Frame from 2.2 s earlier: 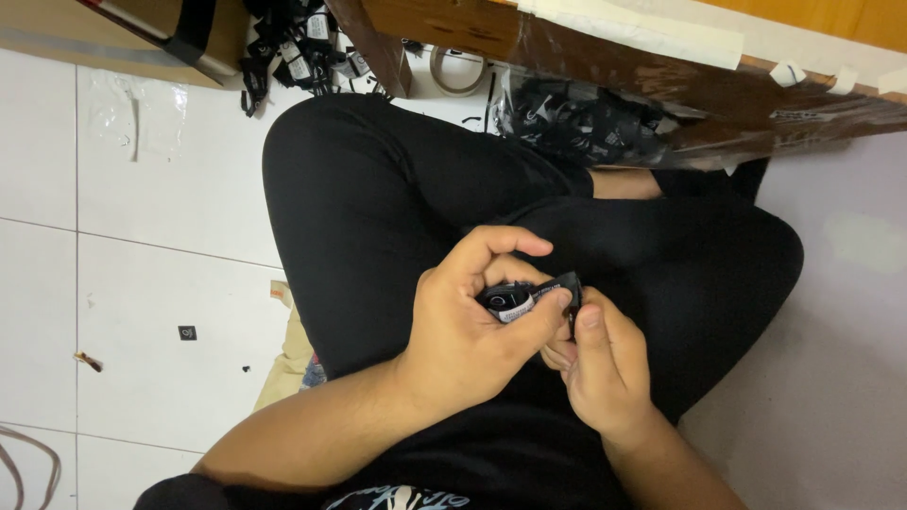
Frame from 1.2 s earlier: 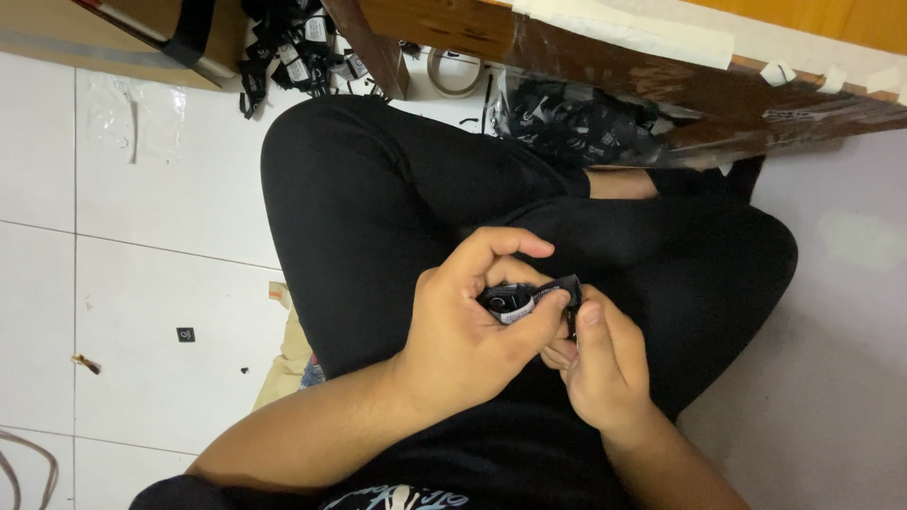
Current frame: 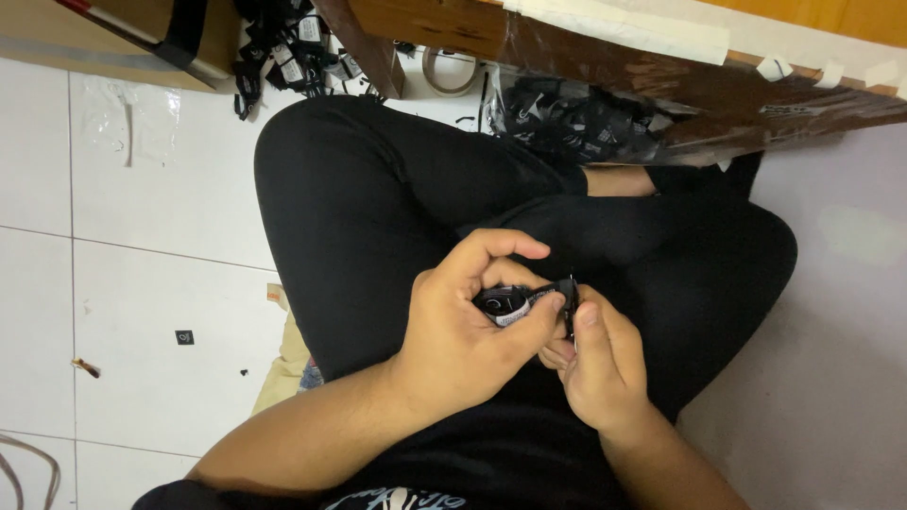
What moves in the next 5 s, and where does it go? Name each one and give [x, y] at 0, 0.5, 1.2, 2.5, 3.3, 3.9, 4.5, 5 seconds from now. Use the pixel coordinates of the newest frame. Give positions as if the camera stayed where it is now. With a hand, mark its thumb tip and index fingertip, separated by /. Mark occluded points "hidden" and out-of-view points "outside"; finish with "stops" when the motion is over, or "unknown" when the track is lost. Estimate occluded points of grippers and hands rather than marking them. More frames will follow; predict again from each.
bunch of black fabric labels: [523, 300] [524, 300] [520, 290] [543, 308] [538, 301] [539, 296] [543, 291] [544, 290]
black and white thread snips: [570, 319] [569, 319] [590, 303] [598, 296] [623, 313] [631, 313] [636, 298] [632, 295]
left hand: [553, 302]/[539, 252] [555, 305]/[542, 250] [544, 295]/[536, 244] [532, 346]/[490, 345] [549, 319]/[558, 286] [563, 311]/[559, 279] [562, 300]/[563, 281] [560, 300]/[567, 271]
right hand: [586, 305]/[552, 332] [585, 307]/[553, 336] [627, 293]/[560, 286] [573, 321]/[557, 283] [573, 326]/[579, 306] [586, 320]/[586, 310] [597, 310]/[589, 294] [596, 310]/[589, 301]

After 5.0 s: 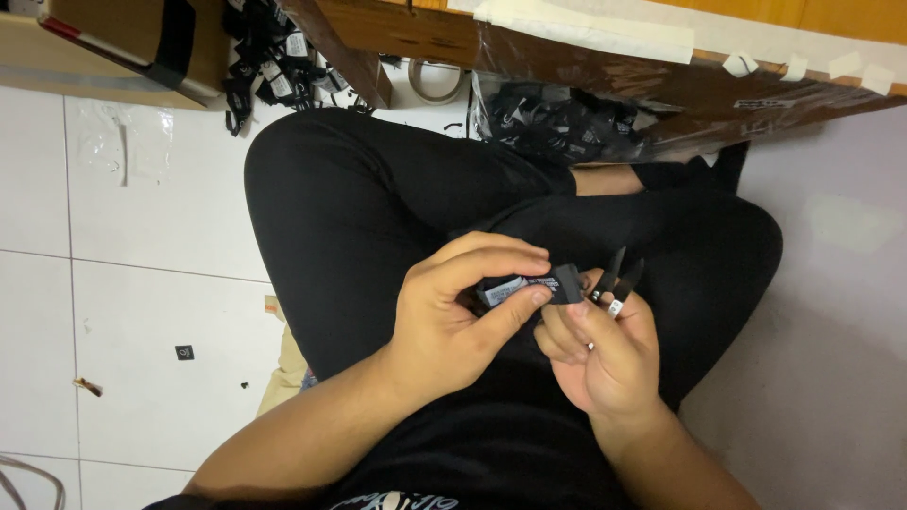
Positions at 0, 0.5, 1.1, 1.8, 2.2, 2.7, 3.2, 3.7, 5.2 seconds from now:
bunch of black fabric labels: [524, 289] [526, 293] [519, 288] [517, 293] [514, 291] [516, 288] [506, 280] [504, 287] [495, 289]
black and white thread snips: [611, 290] [605, 280] [617, 303] [623, 309] [621, 307] [623, 305] [578, 317] [569, 327] [554, 319]
left hand: [539, 298]/[543, 270] [542, 309]/[537, 294] [537, 298]/[531, 263] [543, 303]/[547, 289] [536, 297]/[539, 279] [542, 299]/[543, 286] [526, 292]/[530, 272] [529, 298]/[534, 284] [525, 300]/[528, 259]
right hand: [578, 306]/[569, 298] [576, 292]/[574, 272] [566, 319]/[568, 279] [564, 307]/[561, 295] [563, 305]/[566, 299] [565, 305]/[566, 293] [597, 305]/[546, 296] [585, 316]/[535, 324] [571, 317]/[528, 326]

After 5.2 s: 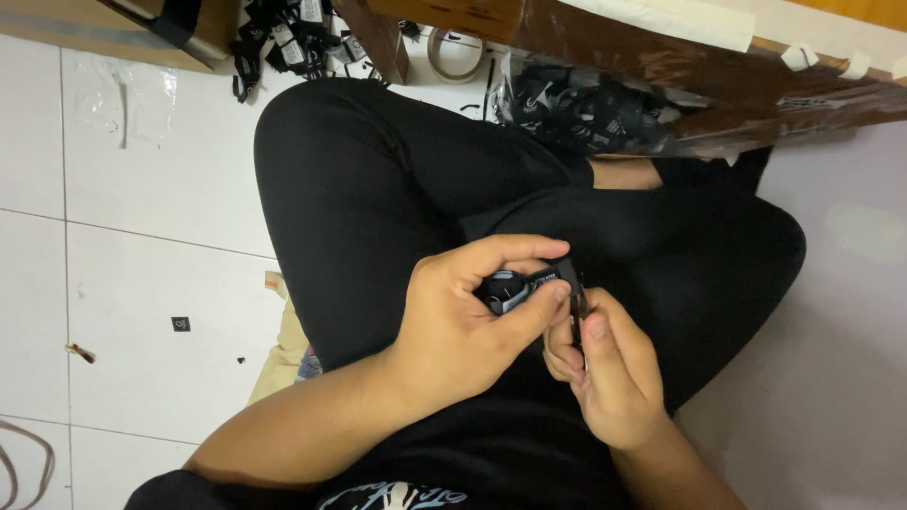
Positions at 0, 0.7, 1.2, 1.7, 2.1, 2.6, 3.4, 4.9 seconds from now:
black and white thread snips: [578, 317] [574, 313] [574, 311] [637, 312] [641, 308] [645, 307] [606, 305] [569, 305]
left hand: [555, 296]/[561, 253] [554, 293]/[558, 252] [552, 289]/[556, 248] [559, 297]/[563, 251] [556, 293]/[558, 247] [559, 302]/[565, 279] [549, 285]/[553, 275] [539, 282]/[546, 276]
right hand: [597, 316]/[550, 323] [587, 314]/[551, 317] [588, 313]/[546, 317] [565, 314]/[587, 284] [572, 300]/[582, 290] [579, 303]/[586, 289] [618, 301]/[567, 288] [585, 301]/[540, 319]

